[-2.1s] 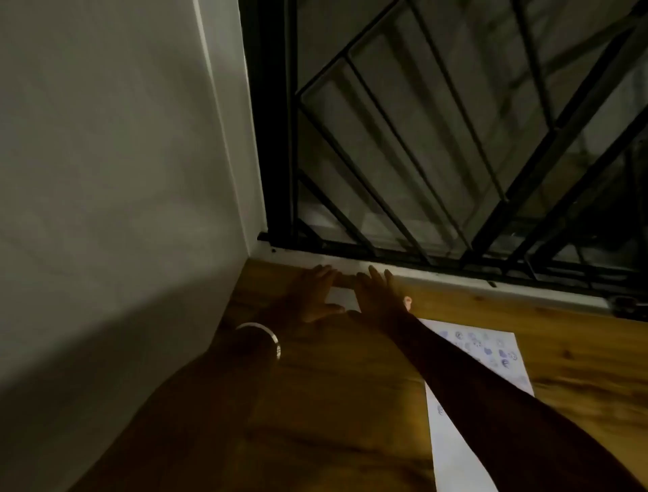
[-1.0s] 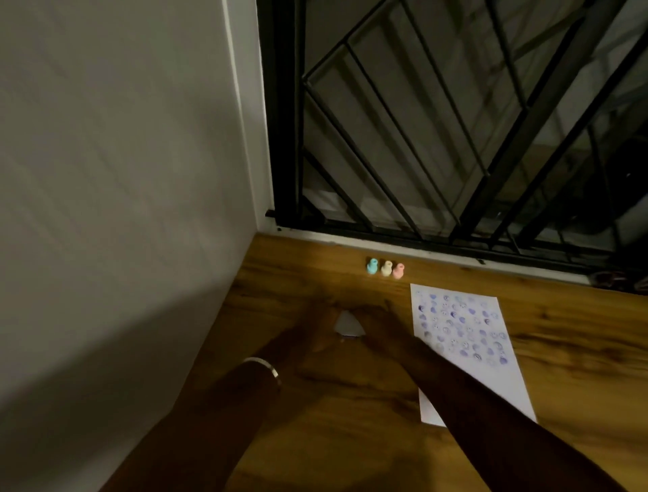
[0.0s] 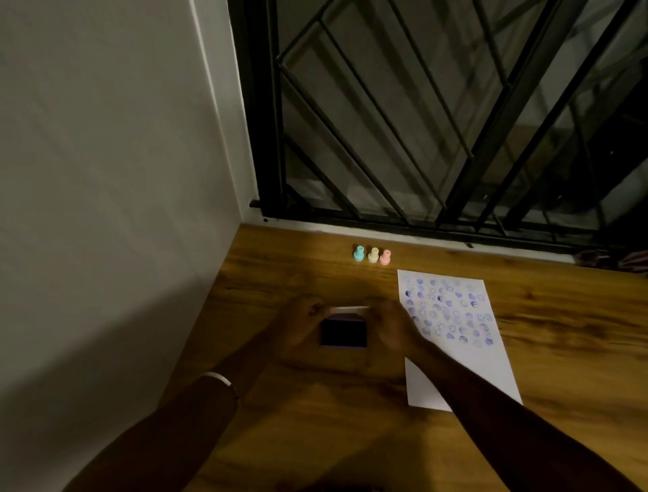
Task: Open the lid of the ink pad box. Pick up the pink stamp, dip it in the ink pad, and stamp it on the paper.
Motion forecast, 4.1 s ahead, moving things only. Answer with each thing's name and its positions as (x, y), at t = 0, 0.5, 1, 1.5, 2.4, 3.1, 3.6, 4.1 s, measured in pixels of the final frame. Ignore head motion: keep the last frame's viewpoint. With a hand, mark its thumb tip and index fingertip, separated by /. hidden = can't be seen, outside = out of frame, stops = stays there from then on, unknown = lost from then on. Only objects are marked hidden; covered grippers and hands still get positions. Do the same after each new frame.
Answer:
pink stamp: (386, 258) (386, 258) (386, 258) (386, 258) (366, 290) (354, 339) (350, 332) (342, 333)
left hand: (331, 308)/(328, 314) (329, 299)/(326, 288) (327, 295)/(326, 289) (357, 272)/(361, 272) (369, 290)/(366, 279) (355, 344)/(357, 320) (329, 336)/(324, 320) (340, 348)/(323, 318)
right hand: (362, 310)/(355, 312) (363, 301)/(361, 299) (365, 296)/(363, 298) (386, 262)/(391, 253) (365, 287)/(361, 291) (346, 336)/(341, 332) (346, 332)/(343, 332) (341, 331)/(338, 332)

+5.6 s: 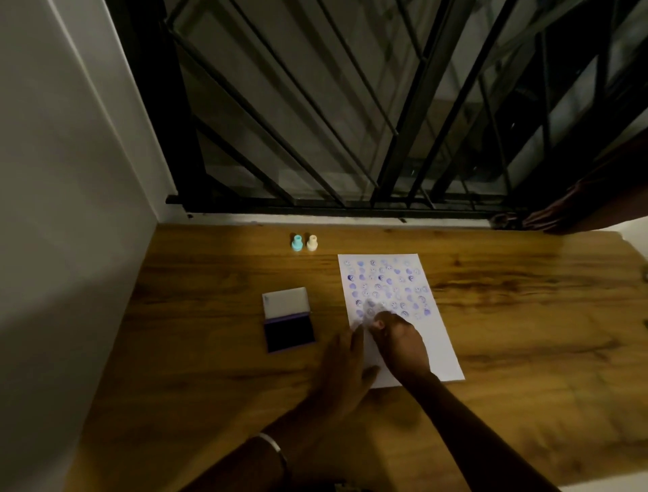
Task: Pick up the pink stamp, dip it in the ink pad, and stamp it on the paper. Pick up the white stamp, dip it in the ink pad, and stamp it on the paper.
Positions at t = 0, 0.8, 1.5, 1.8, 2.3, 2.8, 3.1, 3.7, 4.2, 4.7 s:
pink stamp: (378, 325) (376, 320) (389, 317) (387, 328) (332, 339) (323, 342) (322, 338) (327, 281) (325, 248) (322, 245)
left hand: (380, 362)/(361, 321) (377, 366)/(357, 332) (374, 367)/(358, 330) (348, 340)/(351, 329) (321, 328)/(332, 328) (314, 332)/(328, 328) (316, 327)/(323, 316) (295, 290)/(301, 295) (302, 271)/(306, 271) (301, 271)/(305, 271)
right hand: (373, 324)/(376, 320) (369, 321)/(377, 318) (382, 313)/(385, 320) (380, 326)/(383, 334) (331, 337)/(325, 339) (321, 340)/(316, 345) (321, 334)/(314, 332) (324, 281)/(325, 283) (322, 252)/(323, 244) (314, 250)/(320, 234)

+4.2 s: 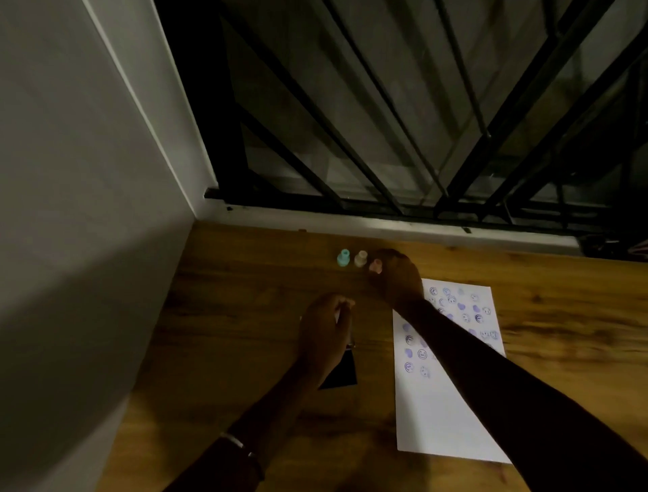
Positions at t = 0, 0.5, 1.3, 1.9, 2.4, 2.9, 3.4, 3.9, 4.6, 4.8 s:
white stamp: (360, 259) (360, 259) (345, 346) (337, 375) (328, 362) (328, 361) (418, 362) (441, 372) stops
left hand: (349, 301)/(353, 300) (348, 300)/(352, 298) (350, 357)/(353, 345) (308, 409)/(305, 374) (318, 397)/(301, 364) (318, 396)/(299, 365) (407, 429)/(393, 378) (435, 452)/(419, 396) stops
right hand: (373, 272)/(374, 262) (363, 270)/(372, 250) (343, 353)/(342, 352) (333, 390)/(331, 375) (324, 375)/(324, 357) (325, 374)/(323, 358) (412, 369)/(414, 364) (439, 375)/(442, 369) (433, 371)/(443, 361) (435, 375)/(443, 363)

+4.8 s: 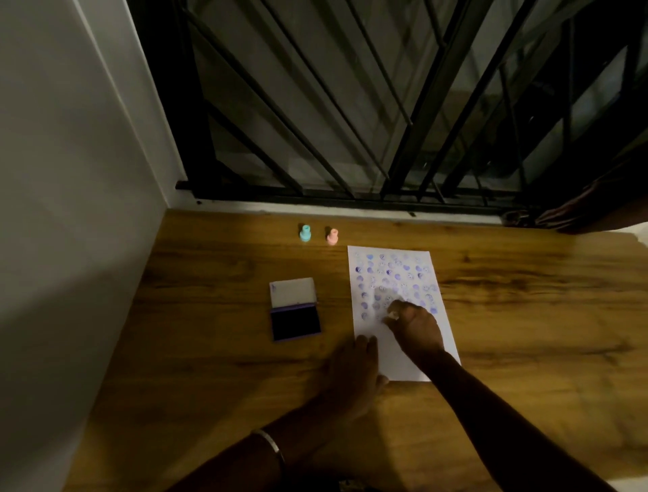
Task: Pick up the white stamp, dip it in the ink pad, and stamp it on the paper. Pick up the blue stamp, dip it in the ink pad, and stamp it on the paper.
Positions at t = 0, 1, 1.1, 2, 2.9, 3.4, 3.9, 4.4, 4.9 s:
white stamp: (393, 314) (318, 314) (317, 316) (319, 279) (319, 234) stops
blue stamp: (305, 233) (305, 233) (305, 233) (305, 233) (307, 234) (309, 253) (306, 301) (309, 312) (299, 320)
left hand: (388, 374)/(374, 331) (307, 308)/(323, 301) (306, 301)/(322, 297) (295, 264)/(301, 268) (308, 236)/(300, 233) (314, 261)/(306, 253) (307, 304)/(302, 301) (269, 309)/(265, 304) (272, 303)/(275, 306)
right hand: (385, 316)/(391, 308) (317, 316)/(306, 304) (316, 317)/(305, 303) (314, 283)/(313, 272) (320, 239)/(319, 228) (300, 251)/(304, 243) (294, 304)/(299, 301) (308, 317)/(304, 306) (294, 322)/(293, 308)

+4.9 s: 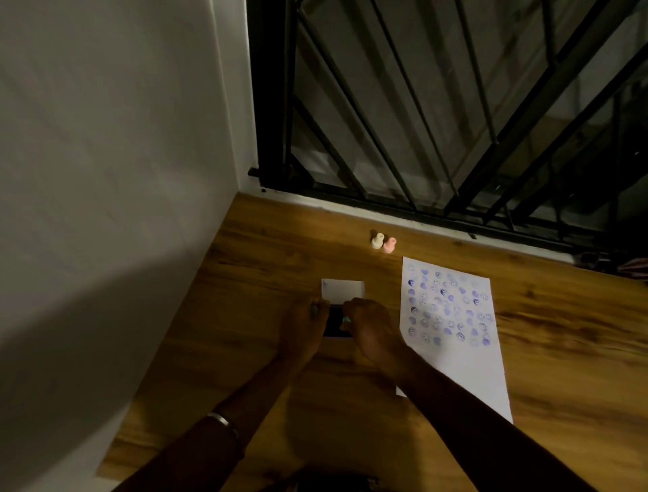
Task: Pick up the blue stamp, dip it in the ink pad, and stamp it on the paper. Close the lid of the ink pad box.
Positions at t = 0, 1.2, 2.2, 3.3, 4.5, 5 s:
blue stamp: (346, 322) (461, 343) (454, 340) (366, 324) (363, 235) (362, 236)
left hand: (325, 299)/(325, 303) (433, 385)/(428, 349) (430, 386)/(426, 360) (362, 319)/(360, 313) (327, 262)/(327, 258) (327, 269)/(326, 266)
right hand: (342, 322)/(342, 309) (453, 345)/(459, 340) (440, 342)/(451, 331) (372, 329)/(363, 312) (362, 239)/(362, 222) (359, 245)/(367, 224)

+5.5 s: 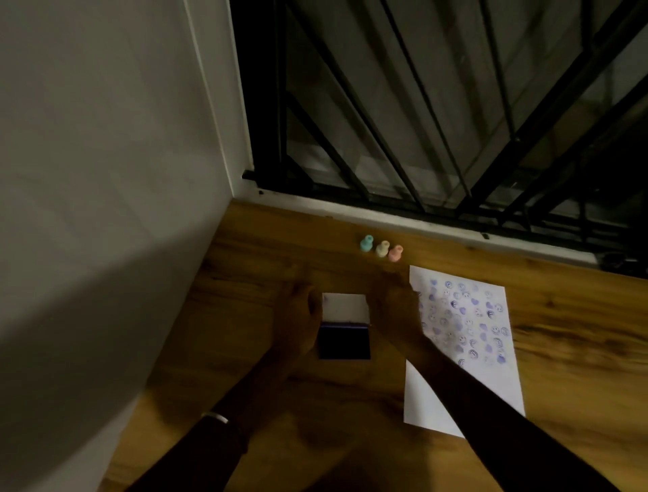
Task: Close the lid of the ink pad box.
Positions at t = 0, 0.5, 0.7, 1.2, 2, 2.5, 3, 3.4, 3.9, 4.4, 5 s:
ink pad box with white lid: (344, 326) (343, 325) (343, 327) (346, 349) (346, 358) (346, 356) (347, 352) (344, 349) (328, 291) (323, 253) (325, 245)
left hand: (317, 290)/(315, 287) (321, 309)/(319, 291) (315, 309)/(316, 295) (319, 338)/(331, 337) (339, 369)/(342, 332) (333, 363)/(340, 333) (335, 358)/(339, 327) (333, 355)/(338, 327) (318, 306)/(319, 280) (314, 268)/(315, 245) (314, 256)/(317, 236)
right hand: (375, 291)/(377, 284) (366, 309)/(367, 300) (370, 310)/(369, 304) (371, 354)/(366, 340) (353, 375)/(356, 337) (354, 375)/(357, 344) (355, 377)/(359, 347) (351, 370)/(355, 337) (337, 305)/(341, 273) (337, 273)/(338, 244) (335, 261)/(335, 233)

